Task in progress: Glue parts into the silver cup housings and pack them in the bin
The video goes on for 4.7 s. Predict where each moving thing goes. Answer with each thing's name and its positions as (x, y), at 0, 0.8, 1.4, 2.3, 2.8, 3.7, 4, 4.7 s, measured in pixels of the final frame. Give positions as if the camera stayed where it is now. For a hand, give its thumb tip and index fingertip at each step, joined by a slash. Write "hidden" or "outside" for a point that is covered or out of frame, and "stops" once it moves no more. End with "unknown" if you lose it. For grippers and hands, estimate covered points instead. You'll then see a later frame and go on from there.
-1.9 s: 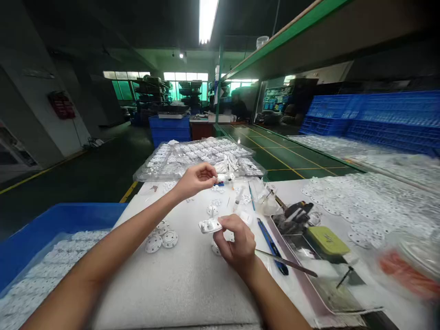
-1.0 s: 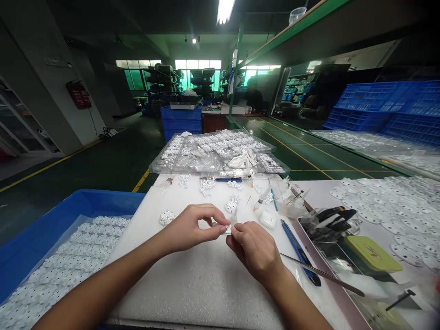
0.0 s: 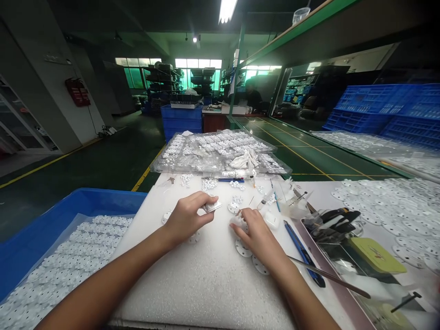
white and silver cup housing: (212, 206) (225, 228) (224, 229) (223, 229) (221, 222) (221, 224) (221, 224) (223, 228)
translucent glue bottle: (237, 224) (278, 235) (270, 234) (265, 232) (273, 211) (234, 224) stops
thin metal pick tool: hidden hidden hidden hidden hidden (302, 195) (299, 197) (272, 207)
left hand: (214, 210)/(217, 204) (231, 228)/(226, 222) (230, 229)/(225, 223) (228, 230)/(224, 224) (225, 224)/(221, 218) (226, 224)/(223, 219) (226, 224)/(222, 219) (228, 228)/(224, 222)
right hand: (234, 223)/(238, 221) (263, 230)/(276, 221) (266, 229)/(270, 225) (263, 229)/(268, 227) (274, 211)/(282, 205) (297, 196)/(311, 192) (293, 198)/(292, 197) (282, 205)/(299, 203)

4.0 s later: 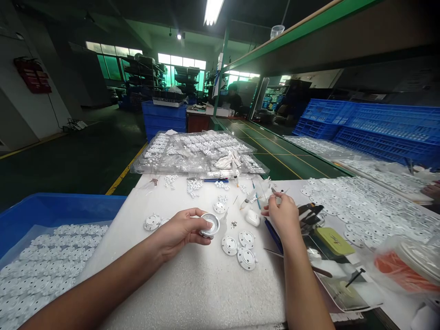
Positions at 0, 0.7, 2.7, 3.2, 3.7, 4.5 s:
white and silver cup housing: (209, 225) (210, 229) (214, 235) (214, 237) (210, 220) (211, 235)
thin metal pick tool: (277, 194) (257, 206) hidden (276, 192) (276, 192) hidden
left hand: (214, 225)/(210, 220) (216, 229)/(211, 223) (219, 239)/(215, 232) (219, 239)/(216, 231) (213, 225)/(214, 217) (220, 248)/(223, 221)
right hand: (272, 196)/(271, 194) (266, 203)/(280, 200) unknown

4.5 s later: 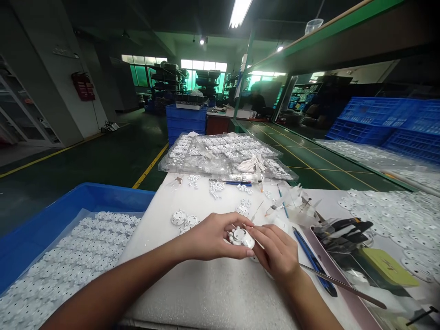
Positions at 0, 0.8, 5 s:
white and silver cup housing: (241, 238) (202, 236) (202, 236)
left hand: (253, 252)/(253, 226) (183, 196)/(185, 188) (164, 219)/(173, 199)

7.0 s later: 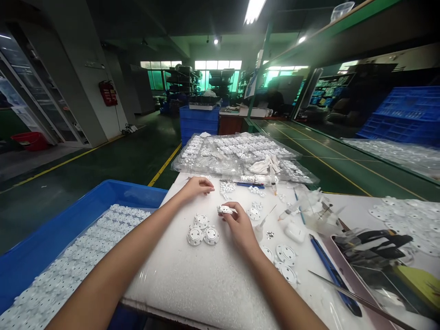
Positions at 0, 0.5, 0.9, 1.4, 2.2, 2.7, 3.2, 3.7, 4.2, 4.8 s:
white and silver cup housing: (225, 211) (230, 209) (228, 211) (231, 210) (232, 210) (224, 197) (226, 203) (234, 213) (237, 219) (238, 220)
translucent glue bottle: (258, 233) (258, 233) (258, 233) (258, 233) (258, 233) (258, 233) (282, 206) (292, 220) (283, 228) (278, 228)
small white plastic insert: (210, 190) (224, 202) (221, 205) (226, 206) (227, 207) hidden hidden hidden hidden hidden
left hand: (216, 190)/(213, 189) (225, 201)/(229, 202) (222, 207)/(226, 194) (226, 207)/(229, 195) (226, 213)/(231, 208) (225, 198)/(217, 190) (227, 205)/(220, 197) (235, 215)/(229, 208) (239, 221)/(235, 212) (239, 221)/(235, 212)
right hand: (224, 211)/(224, 208) (229, 210)/(227, 206) (231, 214)/(227, 208) (235, 213)/(230, 203) (235, 214)/(232, 202) (258, 226)/(263, 218) (269, 207)/(274, 196) (276, 212)/(287, 204) (276, 220)/(290, 218) (271, 224)/(284, 221)

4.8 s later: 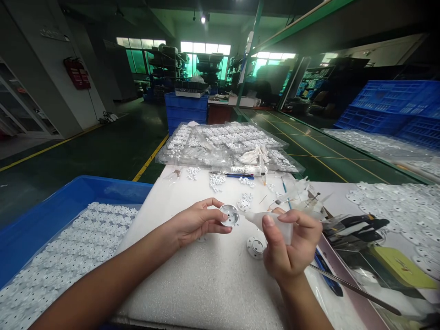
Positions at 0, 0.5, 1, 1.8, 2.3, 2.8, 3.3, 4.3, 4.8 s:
white and silver cup housing: (229, 215) (228, 215) (228, 214) (220, 201) (225, 204) (223, 201) (228, 214) (228, 214) (230, 217)
translucent glue bottle: (274, 225) (274, 226) (272, 228) (279, 201) (237, 232) stops
left hand: (230, 217)/(226, 207) (231, 217)/(226, 208) (229, 216)/(224, 207) (221, 202)/(213, 194) (219, 211)/(224, 204) (223, 203)/(217, 194) (229, 215)/(222, 200) (230, 214)/(222, 205) (232, 218)/(224, 209)
right hand: (265, 220)/(280, 217) (265, 221)/(280, 220) (262, 222)/(278, 221) (281, 197)/(287, 195) (230, 220)/(232, 205) (292, 197)/(311, 187) unknown

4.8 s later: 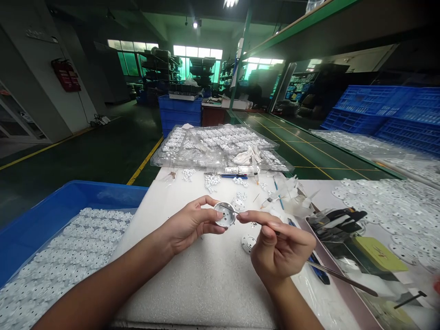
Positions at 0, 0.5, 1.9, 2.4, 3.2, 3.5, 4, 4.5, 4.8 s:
white and silver cup housing: (224, 214) (222, 213) (222, 211) (226, 218) (223, 231) (225, 224) (229, 217) (231, 220) (234, 223)
thin metal pick tool: (246, 217) (291, 217) (284, 197) hidden hidden hidden hidden hidden hidden
small white plastic insert: hidden hidden hidden hidden hidden (224, 184) (230, 211) (234, 215) (238, 218)
left hand: (226, 215)/(219, 207) (224, 212)/(215, 204) (223, 210)/(216, 202) (223, 227)/(229, 211) (217, 194)/(223, 195) (223, 186)/(226, 185) (232, 207)/(231, 209) (234, 211)/(233, 216) (238, 216)/(233, 214)
right hand: (265, 230)/(274, 225) (321, 228)/(335, 227) (293, 199)/(298, 189) (236, 222)/(233, 217) (233, 228)/(233, 229) (236, 222)/(235, 224) (238, 219)/(237, 216) (237, 219)/(238, 219) (241, 223)/(243, 221)

